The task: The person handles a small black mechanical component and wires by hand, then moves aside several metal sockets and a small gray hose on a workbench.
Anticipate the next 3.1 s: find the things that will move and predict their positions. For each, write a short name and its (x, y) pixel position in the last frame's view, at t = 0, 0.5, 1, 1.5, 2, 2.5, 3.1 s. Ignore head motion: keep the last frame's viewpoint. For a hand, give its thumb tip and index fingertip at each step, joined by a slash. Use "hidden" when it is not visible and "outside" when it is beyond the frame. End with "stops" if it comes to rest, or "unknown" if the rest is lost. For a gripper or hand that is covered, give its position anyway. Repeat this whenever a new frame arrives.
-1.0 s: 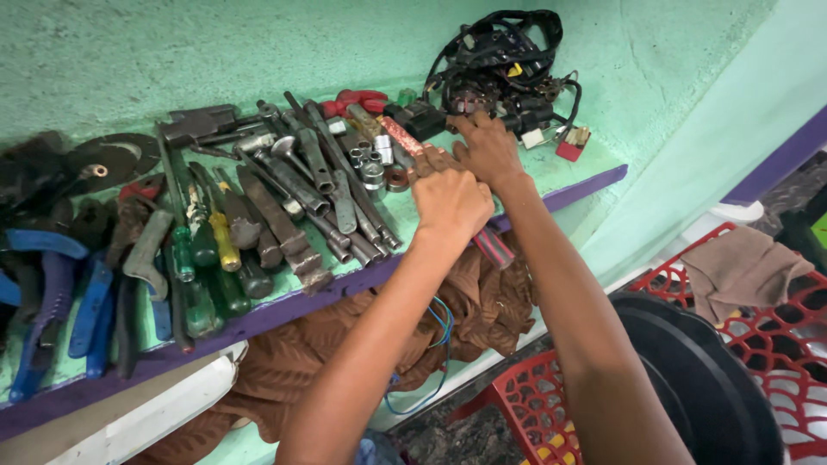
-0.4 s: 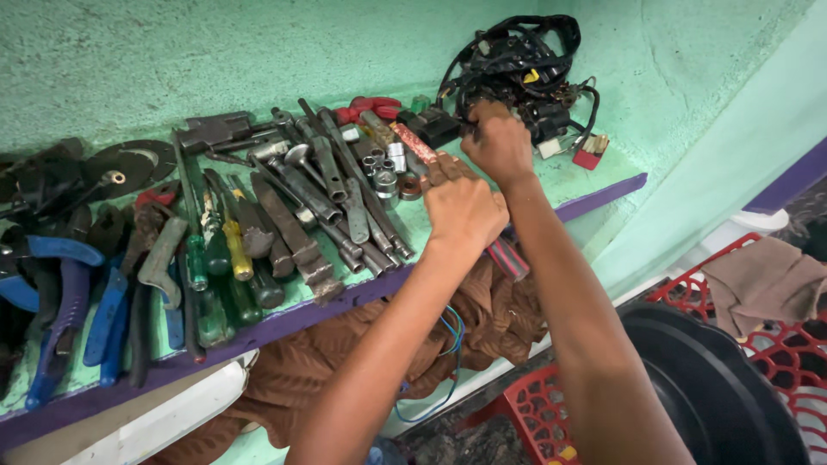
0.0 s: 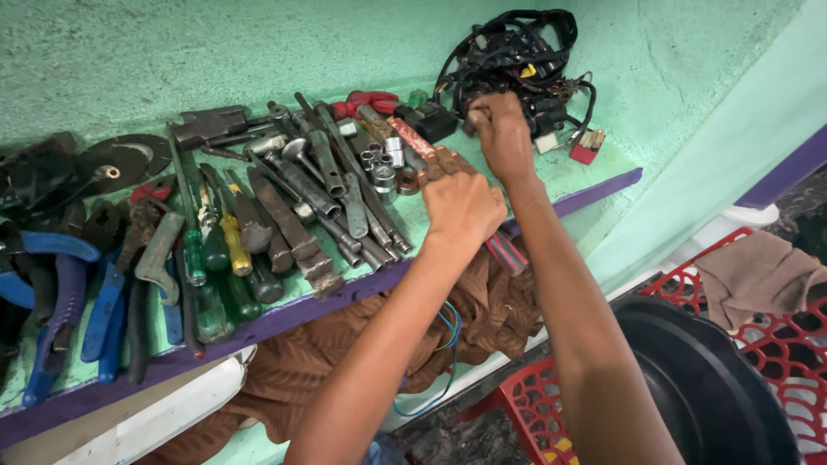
small black mechanical component: (476, 119) (449, 132) (452, 134) (444, 134) stops
left hand: (492, 187)/(448, 152) (490, 192)/(454, 151) (492, 191)/(452, 151) (487, 192)/(462, 172) (484, 180)/(466, 150) (506, 168)/(499, 138) (504, 170)/(487, 147)
right hand: (476, 115)/(479, 106) (465, 151)/(453, 126) (461, 151)/(466, 145) (473, 164)/(473, 154) (523, 140)/(518, 138) (555, 138)/(546, 134) (521, 150)/(518, 114)

